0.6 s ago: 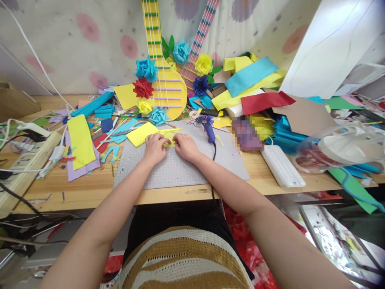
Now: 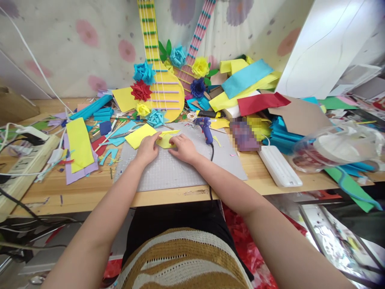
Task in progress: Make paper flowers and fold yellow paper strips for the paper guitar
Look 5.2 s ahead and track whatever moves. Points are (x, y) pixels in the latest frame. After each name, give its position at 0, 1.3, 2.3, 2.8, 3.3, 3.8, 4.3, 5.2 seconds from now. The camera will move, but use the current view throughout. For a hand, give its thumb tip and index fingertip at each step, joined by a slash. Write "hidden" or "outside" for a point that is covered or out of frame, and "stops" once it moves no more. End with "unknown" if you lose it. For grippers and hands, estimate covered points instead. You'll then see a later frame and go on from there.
yellow paper strip: (167, 140) (170, 142) (171, 141) (171, 141) (170, 141) (171, 141) (174, 142) (169, 140)
left hand: (154, 147)/(161, 133) (165, 148)/(166, 138) (164, 144)/(164, 139) (166, 144)/(168, 145) (169, 145)/(168, 145) (161, 145)/(168, 146) (170, 138)/(175, 134) (173, 132)/(171, 132)
right hand: (170, 150)/(170, 146) (179, 146)/(176, 143) (180, 144)/(177, 141) (179, 144)/(177, 143) (174, 145)/(176, 141) (182, 145)/(177, 141) (187, 143)/(184, 136) (188, 141)/(185, 133)

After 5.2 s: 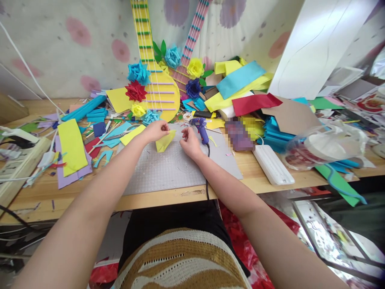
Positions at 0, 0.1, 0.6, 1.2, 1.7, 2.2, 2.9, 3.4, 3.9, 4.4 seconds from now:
left hand: (169, 133)/(167, 133) (164, 131)/(163, 129) (162, 141)/(161, 138) (162, 151)/(162, 145) (161, 147)/(160, 141) (161, 148)/(159, 141) (165, 147)/(165, 149) (161, 148)/(165, 149) (155, 146)/(159, 142) (164, 146)/(161, 143)
right hand: (184, 141)/(181, 133) (183, 141)/(181, 134) (177, 145)/(170, 138) (176, 147)/(170, 139) (175, 145)/(173, 135) (176, 146)/(172, 136) (171, 145)/(170, 142) (178, 143)/(171, 141) (176, 144)/(171, 144) (177, 146)/(171, 138)

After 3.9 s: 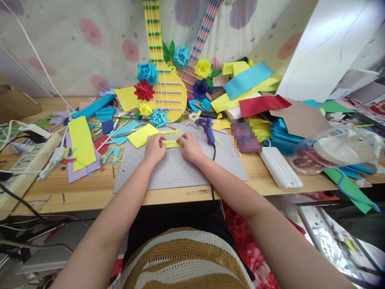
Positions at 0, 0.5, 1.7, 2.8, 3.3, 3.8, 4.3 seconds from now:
left hand: (161, 144)/(166, 141) (170, 144)/(167, 141) (167, 148)/(169, 147) (174, 146)/(172, 147) (175, 147)/(172, 151) (174, 146)/(171, 151) (172, 145)/(170, 151)

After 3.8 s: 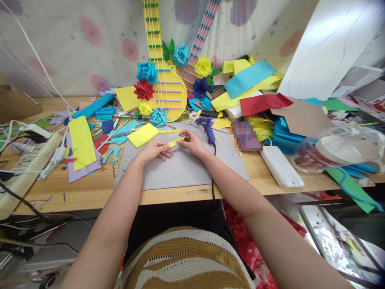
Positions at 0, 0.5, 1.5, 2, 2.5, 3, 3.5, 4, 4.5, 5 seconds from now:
yellow paper strip: (174, 142) (174, 141) (175, 141) (177, 139) (178, 140) (176, 145) (178, 141) (176, 139) (177, 137) (175, 129)
left hand: (174, 145)/(171, 150) (172, 145)/(170, 150) (179, 146)/(173, 150) (182, 142)/(179, 146) (182, 144)/(179, 147) (182, 140)/(181, 143) (173, 144)/(167, 149) (170, 144)/(161, 147) (175, 135)/(174, 132) (173, 129)/(172, 123)
right hand: (177, 142)/(180, 137) (178, 139)/(180, 136) (178, 139)/(182, 134) (173, 139)/(175, 141) (181, 131)/(180, 136) (181, 132)/(183, 138) (185, 130)/(186, 136) (184, 131)/(188, 138) (185, 128)/(186, 134) (190, 125)/(189, 131)

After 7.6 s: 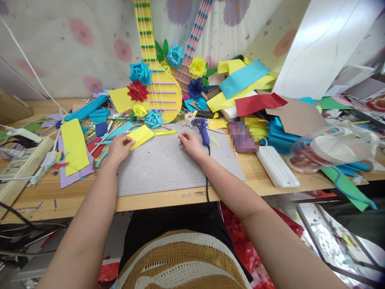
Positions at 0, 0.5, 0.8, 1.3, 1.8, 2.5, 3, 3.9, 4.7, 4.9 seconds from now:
yellow paper sheet: (140, 136) (144, 129) (169, 144) (167, 146) (169, 145) (169, 146) (169, 146) (169, 146) stops
left hand: (134, 142)/(132, 143) (142, 139)/(140, 140) (164, 150)/(162, 151) (163, 154)/(161, 150) (160, 149)/(157, 150) (161, 144)/(157, 142) (161, 146)/(155, 141) (170, 146)/(164, 146) (153, 148)/(159, 146) (151, 147)/(157, 144)
right hand: (178, 135)/(180, 139) (177, 138)/(178, 133) (182, 144)/(173, 134) (181, 148)/(178, 148) (178, 146)/(177, 137) (181, 145)/(180, 137) (182, 145)/(180, 137) (174, 144)/(178, 142) (184, 145)/(180, 143) (184, 145)/(180, 142)

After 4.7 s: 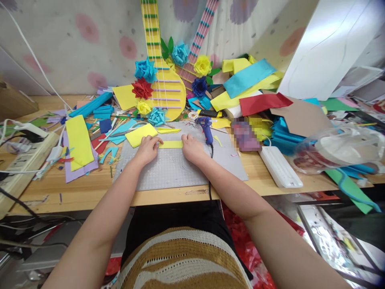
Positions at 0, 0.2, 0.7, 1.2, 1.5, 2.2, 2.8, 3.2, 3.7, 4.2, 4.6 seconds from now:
left hand: (156, 145)/(162, 144) (154, 145)/(160, 141) (164, 145)/(163, 138) (161, 145)/(162, 139) (164, 147)/(165, 143) (165, 152)/(168, 151) (167, 156)/(168, 152) (166, 156)/(168, 152) (169, 152)/(168, 151) stops
right hand: (187, 143)/(183, 141) (188, 144)/(183, 141) (183, 146)/(180, 140) (184, 143)/(178, 145) (175, 149)/(169, 151) (176, 152)/(171, 154) (172, 151)/(174, 152) (172, 150)/(175, 151) (172, 150)/(175, 151) (175, 148)/(173, 147) (176, 149)/(173, 146)

